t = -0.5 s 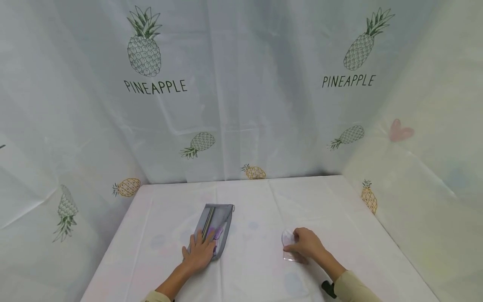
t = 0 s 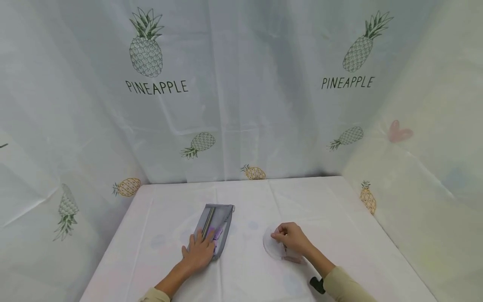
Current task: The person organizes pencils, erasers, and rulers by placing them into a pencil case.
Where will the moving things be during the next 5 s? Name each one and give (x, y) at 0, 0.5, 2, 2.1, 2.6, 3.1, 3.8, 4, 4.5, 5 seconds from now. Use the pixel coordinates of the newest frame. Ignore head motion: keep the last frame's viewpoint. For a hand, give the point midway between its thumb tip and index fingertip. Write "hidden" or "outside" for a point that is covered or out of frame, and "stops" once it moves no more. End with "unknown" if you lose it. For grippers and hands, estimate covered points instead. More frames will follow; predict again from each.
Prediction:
clear plastic protractor: (273, 243) (243, 241) hidden hidden hidden hidden hidden hidden hidden hidden
right hand: (276, 241) (249, 237) (217, 239) (218, 240) (222, 232) (229, 219) (241, 223) (247, 225) (257, 229) (273, 235)

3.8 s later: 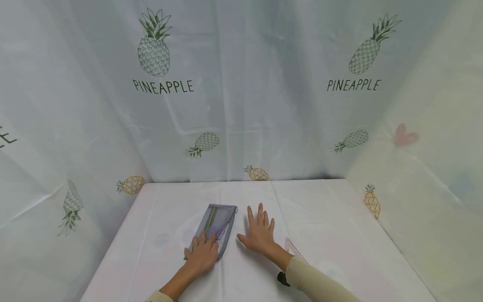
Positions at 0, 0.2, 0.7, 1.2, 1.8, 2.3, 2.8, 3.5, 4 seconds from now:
pink transparent triangle ruler: (293, 250) (293, 250) hidden hidden (291, 248) (259, 246) (241, 239) (224, 235) hidden
right hand: (244, 224) (250, 226) (259, 230) (276, 236) (290, 256) (263, 240) (246, 234) (227, 234) (218, 237)

